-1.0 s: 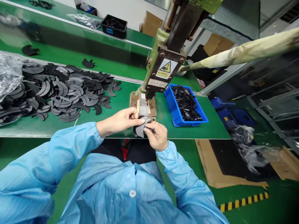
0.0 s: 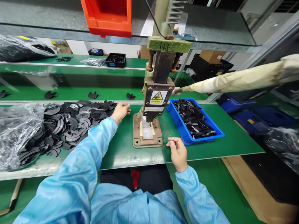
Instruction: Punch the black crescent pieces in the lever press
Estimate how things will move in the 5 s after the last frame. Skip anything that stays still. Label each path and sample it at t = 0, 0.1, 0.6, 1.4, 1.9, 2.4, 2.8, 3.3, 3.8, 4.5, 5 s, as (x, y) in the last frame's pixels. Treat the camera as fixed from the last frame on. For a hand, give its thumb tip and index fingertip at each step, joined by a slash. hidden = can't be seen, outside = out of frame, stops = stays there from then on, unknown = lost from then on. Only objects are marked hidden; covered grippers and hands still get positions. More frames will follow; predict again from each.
tape-wrapped press lever: (238, 80) (238, 80) (238, 80) (238, 80) (238, 80) (238, 80) (238, 80) (238, 80) (244, 97) (184, 122) (186, 123)
small black strip: hidden hidden hidden (203, 122) (172, 147) (147, 167) (150, 166) (143, 136) (149, 128) stops
left hand: (132, 105)/(129, 106) (132, 110)/(129, 114) (132, 147)/(130, 149) (135, 150)/(133, 150) (139, 153)/(138, 148) (143, 165)/(146, 161) (144, 165)/(145, 162) (142, 129)/(138, 126) (142, 127)/(145, 127) (117, 120)/(117, 115) (123, 120)/(116, 114)
right hand: (172, 142)/(169, 139) (173, 142)/(168, 140) (206, 130)/(204, 128) (201, 123)/(205, 121) (174, 147)/(175, 147) (149, 163)/(148, 161) (150, 163)/(147, 158) (186, 131)/(191, 120) (236, 98)/(227, 82) (185, 148)/(184, 150) (185, 150)/(185, 149)

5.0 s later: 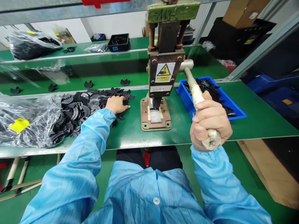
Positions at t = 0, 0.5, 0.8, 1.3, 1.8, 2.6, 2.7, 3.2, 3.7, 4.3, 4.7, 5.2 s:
tape-wrapped press lever: (198, 98) (198, 97) (198, 97) (199, 98) (199, 96) (198, 97) (198, 96) (198, 98) (198, 97) (197, 96) (261, 25) (261, 25)
black crescent piece: (130, 98) (131, 99) (143, 103) (150, 110) (152, 110) (154, 110) (154, 110) (154, 110) (154, 110) (154, 110) (149, 112) (152, 136)
black crescent piece: hidden hidden hidden hidden hidden (131, 101) (132, 101) (144, 106) (148, 107) (147, 109) (142, 111) (142, 135)
left hand: (130, 106)/(124, 101) (132, 104)/(129, 102) (144, 104)/(139, 107) (154, 108)/(148, 110) (155, 110)/(152, 110) (131, 103)/(133, 100) (131, 102)/(132, 101) (149, 110)/(144, 108) (151, 107)/(146, 108) (152, 108)/(147, 109) (148, 109)/(140, 113) (149, 134)/(138, 135)
right hand: (196, 127)/(196, 127) (197, 127)/(196, 128) (196, 127)/(196, 128) (196, 127)/(196, 127) (195, 127)/(197, 128) (195, 126)/(198, 127) (194, 125)/(198, 127) (194, 126)/(198, 127) (194, 126)/(198, 128) (196, 125)/(199, 124) (209, 85)/(246, 53) (147, 136)/(149, 132)

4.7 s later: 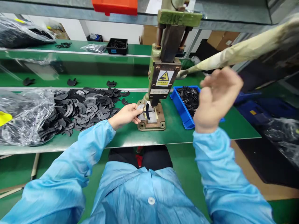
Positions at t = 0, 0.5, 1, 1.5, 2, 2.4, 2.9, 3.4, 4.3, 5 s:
black crescent piece: (147, 111) (149, 134) (144, 133) (147, 130) (146, 129) (134, 94) (133, 84) stops
black crescent piece: (141, 111) (142, 132) (144, 133) (147, 130) (144, 129) (134, 96) (134, 83) hidden hidden hidden
small black strip: hidden hidden hidden hidden hidden hidden hidden hidden (209, 108) (150, 140)
left hand: (147, 109)/(139, 112) (149, 130)/(138, 131) (143, 127)/(137, 129) (148, 130)/(139, 134) (148, 127)/(143, 129) (135, 93)/(132, 94) (131, 98)/(128, 96) (130, 116)/(131, 110) (134, 128)/(133, 124) (148, 143)/(150, 138)
right hand: (200, 91)/(224, 72) (146, 133)/(146, 130) (148, 133)/(147, 132) (148, 134)/(147, 134) (152, 134)/(152, 129) (176, 124)/(177, 121) (175, 123)/(175, 120) (198, 120)/(196, 118) (208, 108)/(207, 107) (153, 142)/(150, 137)

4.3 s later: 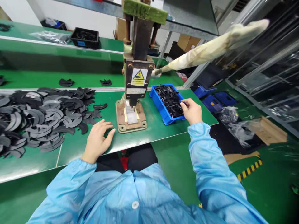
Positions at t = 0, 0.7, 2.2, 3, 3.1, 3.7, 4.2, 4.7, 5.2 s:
tape-wrapped press lever: (208, 52) (208, 52) (165, 97) stops
small black strip: (182, 103) (131, 141) (129, 110) (131, 110) (131, 110) (131, 110) hidden hidden hidden
black crescent piece: hidden hidden (99, 106) (112, 100) (118, 106) (125, 108) (128, 110) stops
left hand: (113, 131)/(113, 127) (130, 146)/(131, 140) (121, 109)/(124, 107) (112, 103)/(108, 104) (120, 105)/(115, 107) (127, 106)/(122, 109) (131, 109)/(127, 109) (130, 108)/(126, 110) (97, 104)/(97, 102)
right hand: (181, 103)/(181, 102) (134, 143)/(131, 138) (163, 119)/(164, 120) (166, 119)/(164, 120) (166, 119)/(164, 120) (167, 120)/(165, 119) (166, 120)/(166, 120) stops

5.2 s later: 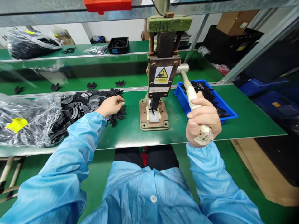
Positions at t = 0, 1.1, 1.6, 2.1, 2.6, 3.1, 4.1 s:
black crescent piece: hidden (132, 112) (133, 112) (141, 107) (146, 107) stops
left hand: (125, 103)/(125, 102) (131, 115)/(135, 110) (134, 116)/(132, 115) (144, 107)/(138, 106) (150, 108)/(146, 107) (149, 109)/(144, 111) (151, 110)/(147, 110)

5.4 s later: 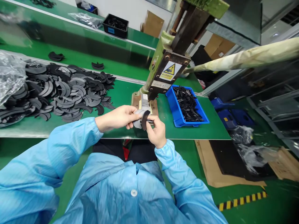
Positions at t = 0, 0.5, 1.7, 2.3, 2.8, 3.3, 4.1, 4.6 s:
black crescent piece: (145, 119) (142, 125) (130, 70) stops
black crescent piece: (139, 119) (142, 125) (130, 70) stops
small black strip: hidden hidden hidden hidden (194, 111) (134, 130) (136, 131) (144, 103)
left hand: (147, 117)/(137, 120) (146, 118)/(136, 122) (132, 86)/(129, 89) (127, 123)/(124, 126) (131, 124)/(130, 125) (133, 131)/(137, 128) (133, 133)/(136, 128) (140, 105)/(141, 104)
right hand: (144, 124)/(144, 120) (145, 128)/(144, 125) (169, 121)/(166, 119) (194, 111)/(193, 107) (190, 110)/(190, 108) (139, 128)/(138, 135) (141, 133)/(139, 130) (200, 101)/(200, 94)

